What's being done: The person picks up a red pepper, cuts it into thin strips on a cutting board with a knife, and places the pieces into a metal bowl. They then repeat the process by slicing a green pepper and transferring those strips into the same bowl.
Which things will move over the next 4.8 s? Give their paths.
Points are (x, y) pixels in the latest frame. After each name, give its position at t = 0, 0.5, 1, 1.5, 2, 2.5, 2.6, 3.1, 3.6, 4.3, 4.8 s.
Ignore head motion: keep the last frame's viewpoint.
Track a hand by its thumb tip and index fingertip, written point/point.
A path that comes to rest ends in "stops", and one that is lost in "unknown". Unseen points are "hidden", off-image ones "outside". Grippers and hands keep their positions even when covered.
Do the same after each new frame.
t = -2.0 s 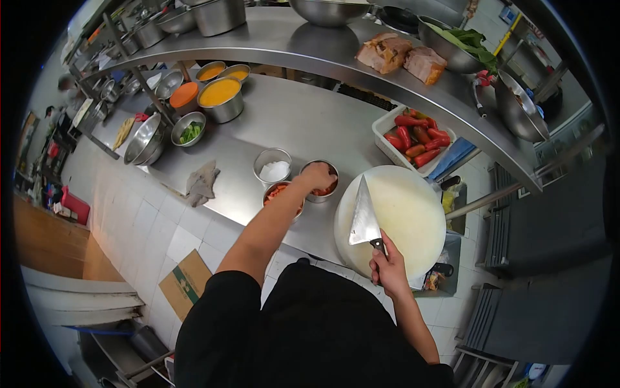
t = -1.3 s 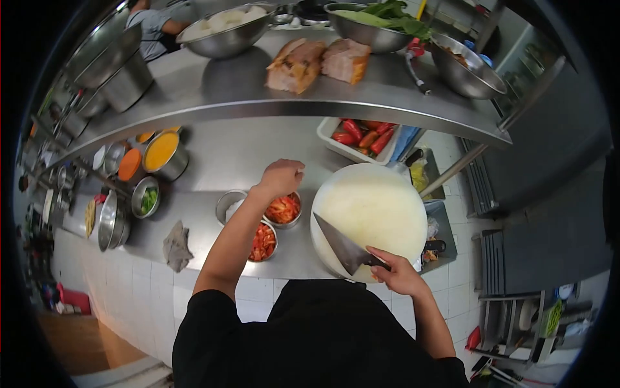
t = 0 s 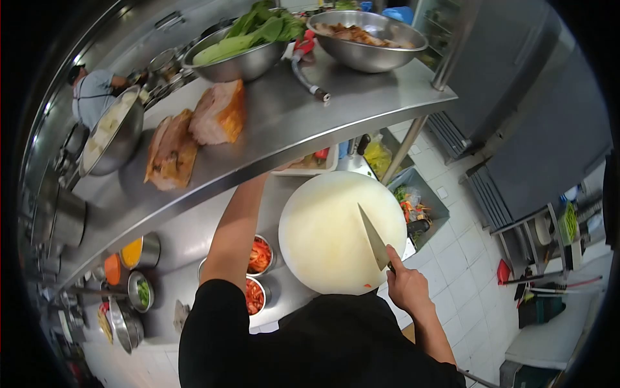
wide-bladed kitchen knife: (376, 242) (372, 238) (382, 256) (383, 263) (371, 246) (394, 244) (393, 239) (409, 227) (380, 239) (385, 264) (363, 246)
green and red pepper: hidden (342, 255) (346, 252) (349, 252) (348, 249) (353, 248) (353, 248) (348, 243) (352, 242) (352, 243) (345, 240)
left hand: (297, 157)/(294, 143) (344, 264)/(336, 244) (349, 259)/(346, 245) (351, 258)/(348, 244) (350, 257)/(343, 230) (351, 263)/(347, 246) (350, 264)/(347, 247) (353, 254)/(343, 243) (354, 255)/(347, 244) (354, 253)/(345, 243) (357, 252)/(336, 244)
right hand: (390, 275)/(392, 246) (402, 262)/(391, 237) (413, 275)/(397, 252) (419, 283)/(399, 260) (402, 254)/(387, 234) (420, 260)/(408, 238) (422, 261)/(409, 237) (432, 247)/(424, 226) (404, 251)/(395, 236) (411, 272)/(398, 258) (383, 263)/(374, 244)

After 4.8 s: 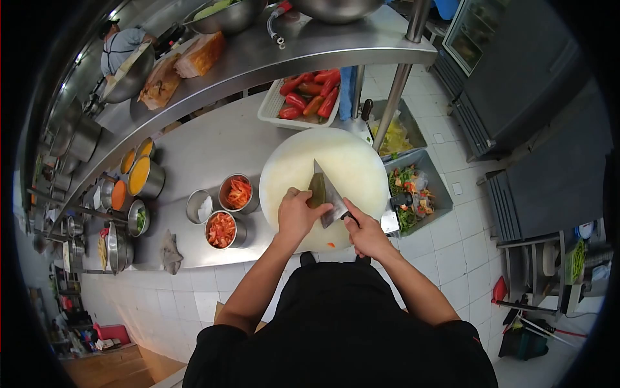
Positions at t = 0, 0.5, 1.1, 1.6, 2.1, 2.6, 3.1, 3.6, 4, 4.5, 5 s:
wide-bladed kitchen knife: (331, 199) (332, 207) (318, 212) (321, 233) (327, 240) (332, 240) (332, 240) (333, 239) (337, 239) (354, 224) (372, 229)
green and red pepper: (317, 191) (306, 195) (298, 195) (296, 195) (300, 197) (303, 194) (300, 200) (301, 200) (305, 199) (317, 188) (328, 201)
left hand: (326, 205)/(309, 194) (295, 196)/(290, 197) (283, 199)/(281, 198) (281, 199)/(282, 199) (295, 211)/(286, 206) (312, 194)/(308, 183) (299, 218)/(294, 209) (292, 205)/(288, 205) (295, 187)/(278, 167) (307, 194)/(299, 181) (317, 219)/(321, 210)
right hand: (346, 221)/(345, 201) (352, 231)/(350, 211) (340, 232)/(336, 214) (346, 244)/(336, 227) (353, 246)/(341, 230) (358, 249)/(347, 234) (358, 250)/(347, 231) (359, 249)/(349, 233) (363, 250)/(352, 233) (381, 238)/(373, 222) (398, 242)/(390, 224)

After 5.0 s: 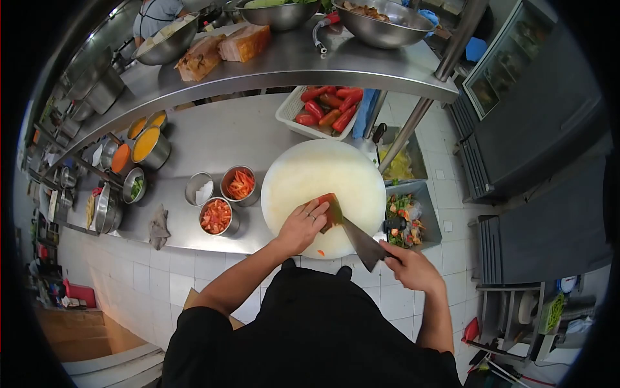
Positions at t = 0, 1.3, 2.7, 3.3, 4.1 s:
wide-bladed kitchen knife: (364, 244) (334, 203) (332, 207) (322, 204) (321, 207)
green and red pepper: (327, 210) (321, 219) stops
left hand: (313, 226)/(319, 218) (321, 208)/(321, 206) (316, 212)/(319, 209) (315, 212)/(317, 209) (313, 214)/(314, 211)
right hand: (387, 261)/(382, 243) (357, 219)/(364, 211) (354, 220)/(361, 213) (345, 220)/(352, 212) (343, 223)/(352, 215)

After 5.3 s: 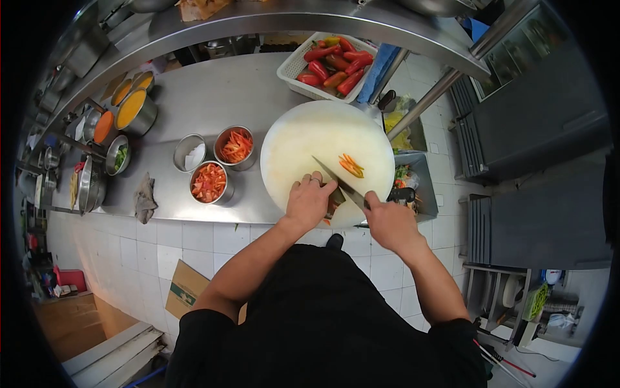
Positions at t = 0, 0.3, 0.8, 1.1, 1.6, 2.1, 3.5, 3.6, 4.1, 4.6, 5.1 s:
wide-bladed kitchen knife: (346, 188) (347, 190) (346, 190) (344, 190) (340, 190) (336, 186) (337, 194) (331, 190) (331, 193) stops
left hand: (326, 196)/(330, 186) (325, 195)/(330, 185) (324, 194)/(330, 185) (324, 194)/(328, 187) (323, 194)/(326, 188) (322, 195)/(324, 190) (316, 192)/(318, 190) (316, 193)/(318, 190) (315, 194)/(316, 191) stops
right hand: (370, 215)/(377, 206) (369, 214)/(379, 208) (366, 212)/(379, 208) (367, 212)/(378, 209) (362, 211)/(375, 207) (359, 210)/(371, 206) (358, 217)/(370, 211) (356, 215)/(368, 210) (353, 217)/(366, 213) (353, 221)/(366, 217) (351, 223)/(364, 217)

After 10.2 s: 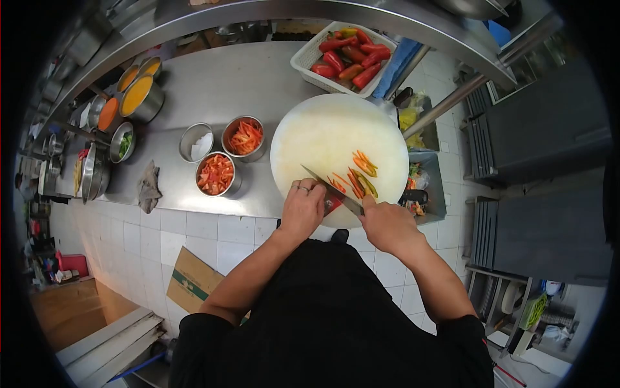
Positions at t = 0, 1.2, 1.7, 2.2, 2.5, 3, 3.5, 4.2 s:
left hand: (320, 195)/(322, 192) (315, 201)/(318, 197) (314, 203)/(316, 199) (312, 206)/(316, 200) (317, 207)/(319, 198) stops
right hand: (365, 218)/(373, 213) (360, 216)/(369, 209) (356, 229)/(369, 222) (361, 214)/(368, 210) (366, 228)/(370, 225) (370, 225)/(371, 218) (356, 226)/(369, 218) (356, 227)/(370, 221)

